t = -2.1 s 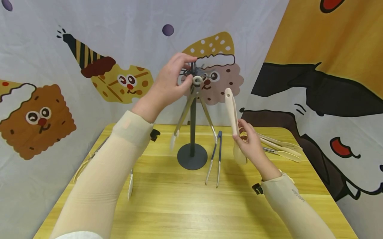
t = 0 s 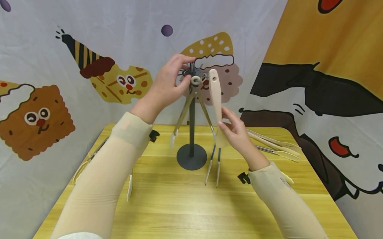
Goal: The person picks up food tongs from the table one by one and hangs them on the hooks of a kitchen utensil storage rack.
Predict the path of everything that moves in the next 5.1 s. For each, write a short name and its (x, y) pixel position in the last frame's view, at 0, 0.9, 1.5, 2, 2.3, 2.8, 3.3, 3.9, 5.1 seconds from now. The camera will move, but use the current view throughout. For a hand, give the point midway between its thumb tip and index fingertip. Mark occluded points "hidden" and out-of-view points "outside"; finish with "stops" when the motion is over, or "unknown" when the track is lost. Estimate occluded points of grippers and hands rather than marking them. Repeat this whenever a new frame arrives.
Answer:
cream plastic tongs: (217, 108) (215, 108) (215, 107) (211, 104) (210, 103) (210, 105) (211, 105) (199, 112) (199, 112)
right hand: (220, 115) (217, 114) (218, 112) (214, 109) (213, 109) (210, 110) (215, 109) (232, 112) (226, 130)

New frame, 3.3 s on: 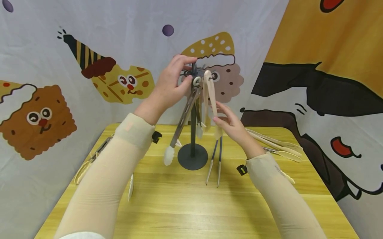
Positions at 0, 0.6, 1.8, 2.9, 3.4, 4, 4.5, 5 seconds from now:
cream plastic tongs: (212, 105) (200, 113) stops
right hand: (216, 109) (233, 112) (227, 130) (222, 143) (221, 145) (218, 152) (216, 154) (218, 155)

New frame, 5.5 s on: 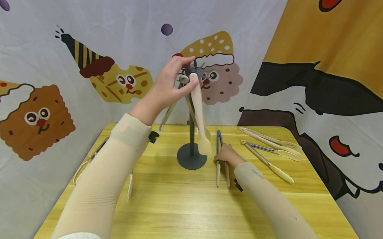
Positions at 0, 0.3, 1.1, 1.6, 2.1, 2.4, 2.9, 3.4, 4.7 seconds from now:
blue tongs with white tips: (221, 157) (224, 157) (226, 157) (230, 151) (232, 142) (234, 137) (233, 136) (232, 132) (231, 121)
right hand: (220, 153) (222, 153) (225, 153) (230, 146) (233, 139) (235, 135) (234, 135) (233, 131) (232, 123)

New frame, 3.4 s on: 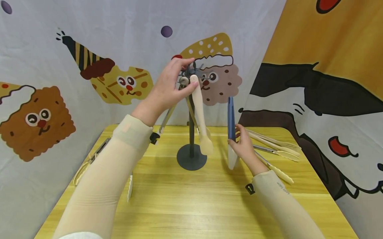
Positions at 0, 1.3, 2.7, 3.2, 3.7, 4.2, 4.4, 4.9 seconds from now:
blue tongs with white tips: (232, 133) (231, 121) (228, 111) (226, 109) stops
right hand: (233, 132) (232, 123) (229, 116) (227, 114) (228, 113) (230, 111) stops

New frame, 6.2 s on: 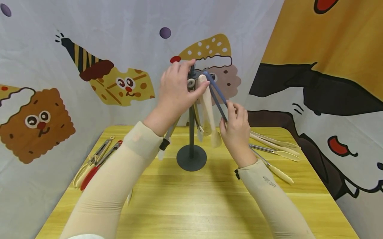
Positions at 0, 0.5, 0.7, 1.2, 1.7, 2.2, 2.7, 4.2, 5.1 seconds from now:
blue tongs with white tips: (222, 104) (219, 106) (218, 108) (215, 109) (193, 120) stops
left hand: (203, 71) (202, 72) (201, 72) (201, 72) (201, 72) (201, 73) (199, 72) (190, 66) (187, 67)
right hand: (226, 109) (222, 111) (221, 111) (218, 112) (224, 115) (232, 121) (243, 131) (263, 150) (264, 154)

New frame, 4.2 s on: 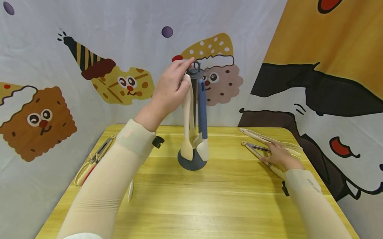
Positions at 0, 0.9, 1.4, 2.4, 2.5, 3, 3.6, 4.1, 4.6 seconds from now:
steel tongs with cream tips and ring: (267, 156) (267, 156) (263, 156) (264, 157) (264, 156) (260, 145) (252, 138) (248, 135) (242, 131)
left hand: (191, 66) (189, 66) (196, 70) stops
right hand: (264, 151) (266, 154) (265, 154) (266, 152) (266, 151) (265, 144) (261, 138) (258, 135) (253, 132)

